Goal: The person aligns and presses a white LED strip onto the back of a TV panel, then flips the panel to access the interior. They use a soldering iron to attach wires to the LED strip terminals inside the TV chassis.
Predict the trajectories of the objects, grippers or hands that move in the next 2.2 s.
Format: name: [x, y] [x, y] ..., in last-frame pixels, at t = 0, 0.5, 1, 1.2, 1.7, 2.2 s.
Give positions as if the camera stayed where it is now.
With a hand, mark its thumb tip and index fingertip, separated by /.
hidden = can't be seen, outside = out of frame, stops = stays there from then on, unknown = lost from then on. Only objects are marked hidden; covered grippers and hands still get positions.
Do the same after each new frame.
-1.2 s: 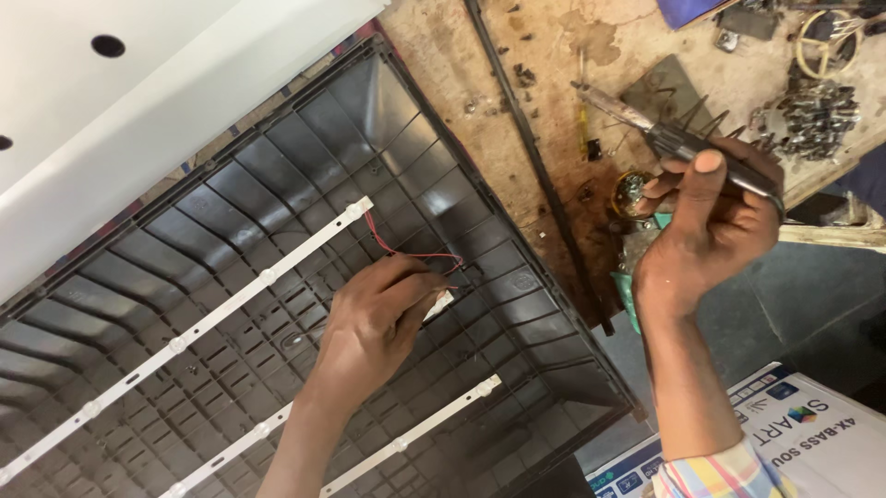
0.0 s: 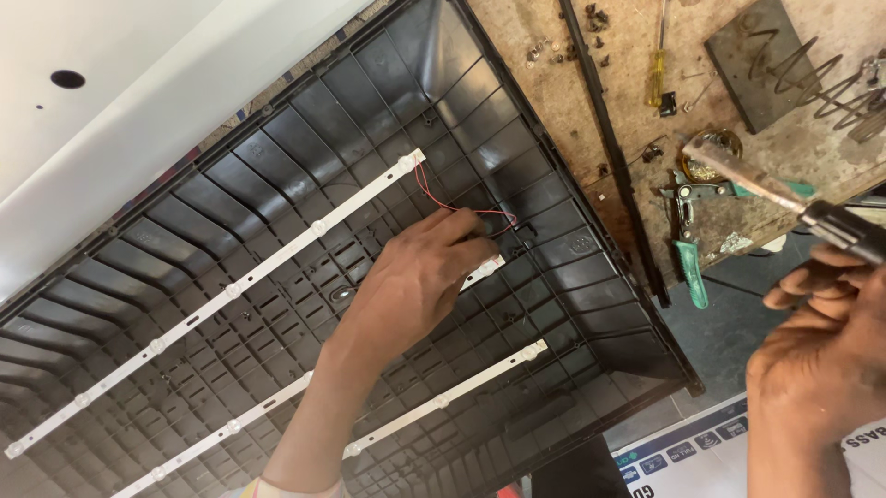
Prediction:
black-handled soldering iron: [825, 219] [643, 284] [606, 286] [604, 283] stops
thin red and black wires: [473, 212] [472, 219] [463, 226] stops
left hand: [458, 275]/[489, 252] [472, 243]/[468, 234] [462, 241]/[458, 235] stops
right hand: [873, 300]/[819, 295] [698, 312]/[698, 303] [650, 311]/[661, 300] [648, 308]/[658, 294] [644, 303]/[654, 285] [645, 299]/[654, 284]

